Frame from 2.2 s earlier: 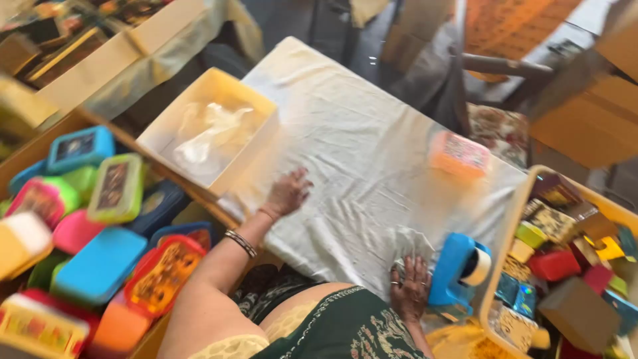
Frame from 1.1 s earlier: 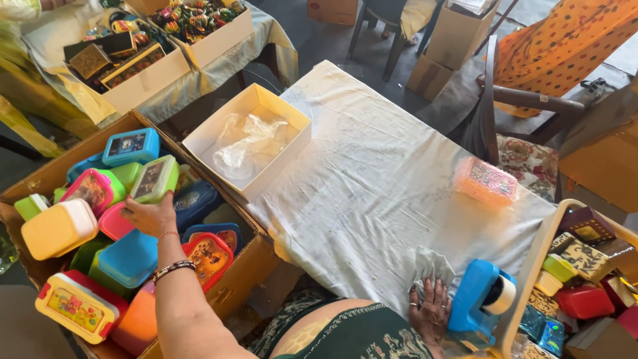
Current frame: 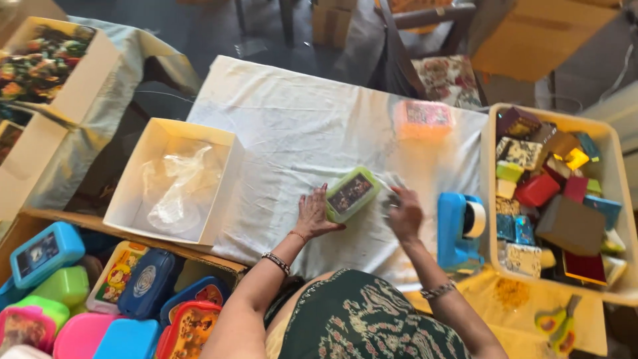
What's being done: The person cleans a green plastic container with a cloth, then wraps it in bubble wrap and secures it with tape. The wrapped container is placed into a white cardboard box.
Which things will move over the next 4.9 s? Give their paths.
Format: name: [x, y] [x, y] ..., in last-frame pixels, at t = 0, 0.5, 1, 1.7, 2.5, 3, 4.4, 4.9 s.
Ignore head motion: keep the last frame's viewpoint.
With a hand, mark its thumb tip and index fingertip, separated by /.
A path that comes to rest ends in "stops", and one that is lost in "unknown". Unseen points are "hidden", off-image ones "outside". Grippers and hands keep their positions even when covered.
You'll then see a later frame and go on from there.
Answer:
green plastic container with picture lid: [352, 193] [343, 204] [359, 191] [350, 204] [350, 201] [364, 198] [357, 200] [358, 204]
white wiping cloth: [391, 194] [358, 171] [333, 190] [364, 177] [360, 175] [341, 193] [386, 180] [382, 179]
left hand: [344, 233]/[325, 185] [342, 235]/[325, 193] [337, 232]/[333, 194] [355, 236]/[335, 196] [344, 230]/[330, 188] [337, 228]/[326, 188] [344, 232]/[333, 189] [352, 221]/[342, 180]
right hand: [395, 203]/[393, 190] [351, 196]/[351, 176] [333, 219]/[332, 200] [361, 204]/[366, 184] [349, 199]/[351, 176] [331, 223]/[331, 200] [378, 197]/[384, 183] [383, 204]/[382, 185]

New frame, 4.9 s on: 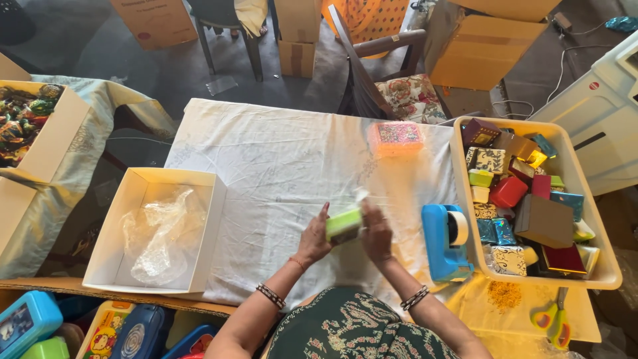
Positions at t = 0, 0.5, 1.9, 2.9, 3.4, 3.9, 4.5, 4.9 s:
green plastic container with picture lid: [344, 224] [347, 230] [362, 221] [357, 221] [338, 225] [340, 225] [341, 225] [347, 223]
white wiping cloth: [362, 199] [361, 208] [381, 210] [325, 217] [358, 208] [360, 198] [364, 199] [338, 209]
left hand: [341, 240]/[325, 202] [340, 247]/[328, 209] [363, 239]/[349, 217] [326, 228]/[324, 225] stops
right hand: [368, 219]/[364, 201] [367, 213]/[365, 206] [398, 208]/[380, 207] [326, 238]/[322, 219] [346, 225]/[355, 202] [354, 219]/[362, 196] [359, 221]/[365, 200] [335, 232]/[334, 208]

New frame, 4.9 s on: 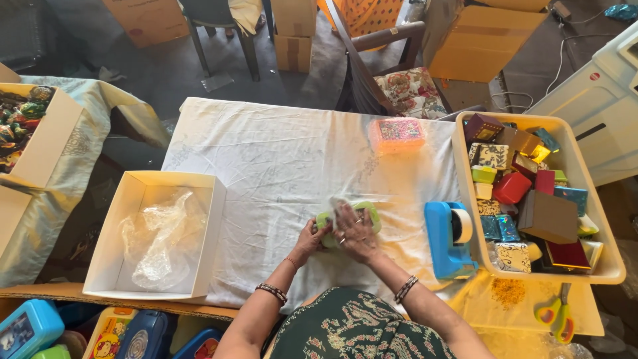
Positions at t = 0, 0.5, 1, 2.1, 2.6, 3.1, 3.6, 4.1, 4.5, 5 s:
green plastic container with picture lid: [348, 223] [345, 227] [355, 235] [339, 213] [351, 233] [348, 236] [349, 237] [357, 237] [368, 239] [354, 226]
white wiping cloth: [339, 209] [373, 204] [376, 212] [362, 233] [347, 212] [368, 208] [366, 216] [355, 237] [353, 222] [378, 195]
left hand: [328, 227]/[325, 220] [333, 230]/[324, 219] [346, 236]/[341, 218] [340, 216]/[327, 206] [344, 241]/[332, 217] [344, 247]/[336, 222] [344, 248]/[336, 223] [345, 246]/[334, 229] [356, 246]/[355, 228] [343, 224]/[337, 205]
right hand: [336, 232]/[335, 209] [366, 221]/[375, 201] [382, 205]/[370, 208] [354, 232]/[348, 231] [344, 230]/[347, 211] [363, 226]/[368, 204] [368, 236]/[368, 213] [368, 255]/[360, 241] [358, 234]/[358, 223] [392, 204]/[379, 206]

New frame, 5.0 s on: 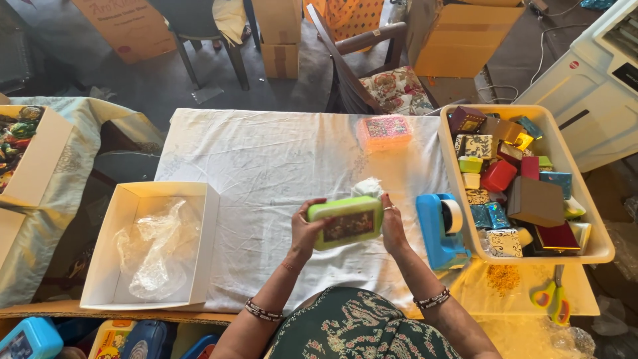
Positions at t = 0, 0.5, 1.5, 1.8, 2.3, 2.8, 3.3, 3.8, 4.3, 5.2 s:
green plastic container with picture lid: [346, 221] [356, 216] [345, 230] [352, 220] [342, 200] [346, 203] [344, 209] [349, 220] [348, 216] [329, 218]
white wiping cloth: [368, 189] [389, 198] [366, 183] [340, 191] [327, 210] [319, 205] [373, 185] [362, 196] [334, 208] [340, 217]
left hand: [334, 220]/[328, 201] [342, 222]/[329, 210] [333, 228]/[326, 199] [336, 224]/[335, 207] [317, 200]/[318, 192] [316, 202]/[321, 198] [318, 201]/[320, 197] [335, 211]/[321, 196] [331, 219]/[320, 205] [320, 217]/[308, 205]
right hand: [382, 197]/[370, 200] [386, 195]/[373, 194] [358, 205]/[366, 192] [337, 217]/[335, 195] [328, 227]/[327, 205] [320, 233]/[322, 205] [381, 189]/[369, 185] [363, 207]/[355, 204] [332, 229]/[341, 207] [342, 225]/[343, 209]

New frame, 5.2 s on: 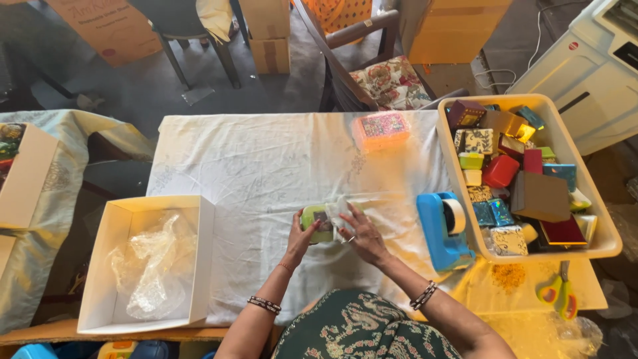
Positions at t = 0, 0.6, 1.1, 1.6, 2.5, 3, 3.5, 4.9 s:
green plastic container with picture lid: [327, 222] [327, 226] [320, 240] [317, 220] [338, 239] [349, 236] [319, 233] [345, 234]
white wiping cloth: [340, 216] [348, 251] [348, 251] [348, 251] [348, 251] [345, 257] [371, 232] [351, 206]
brown armchair with floral cushion: [373, 71] [373, 71] [371, 67] [345, 51] [359, 89] stops
left hand: [318, 223]/[306, 210] [319, 231]/[299, 209] [309, 257]/[296, 240] [310, 239]/[294, 223] [321, 240]/[306, 222] [336, 241]/[315, 230] [304, 240]/[293, 228] [334, 241]/[324, 218]
right hand: [340, 231]/[341, 214] [356, 118]/[366, 110] [345, 87]/[355, 75] [308, 76]/[316, 67] [373, 255]/[379, 237] [355, 279]/[350, 263] [382, 253]/[385, 248] [350, 244]/[347, 224]

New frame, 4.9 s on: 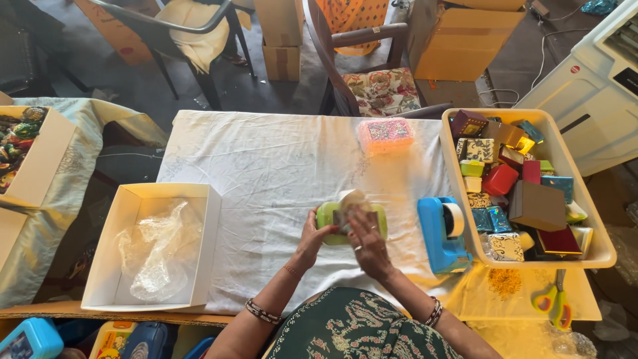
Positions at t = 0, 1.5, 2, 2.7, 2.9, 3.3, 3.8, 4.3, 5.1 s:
green plastic container with picture lid: [347, 222] [362, 226] [338, 208] [347, 230] [353, 230] [341, 234] [346, 231] [353, 226] [351, 218]
white wiping cloth: [352, 204] [388, 237] [357, 254] [376, 222] [341, 225] [364, 219] [371, 239] [354, 233] [379, 233]
left hand: [336, 227]/[327, 206] [343, 229]/[330, 218] [339, 212]/[329, 205] [337, 235]/[327, 215] [333, 240]/[325, 226] [336, 241]/[326, 224] [334, 242]/[323, 222] [343, 235]/[331, 217] [342, 227]/[327, 208]
right hand: [352, 231]/[350, 211] [399, 204]/[384, 198] [359, 218]/[352, 212] [368, 211]/[373, 206] [332, 243]/[332, 232] [350, 224]/[349, 206] [372, 213]/[375, 210] [347, 229]/[350, 219] [390, 205]/[377, 206]

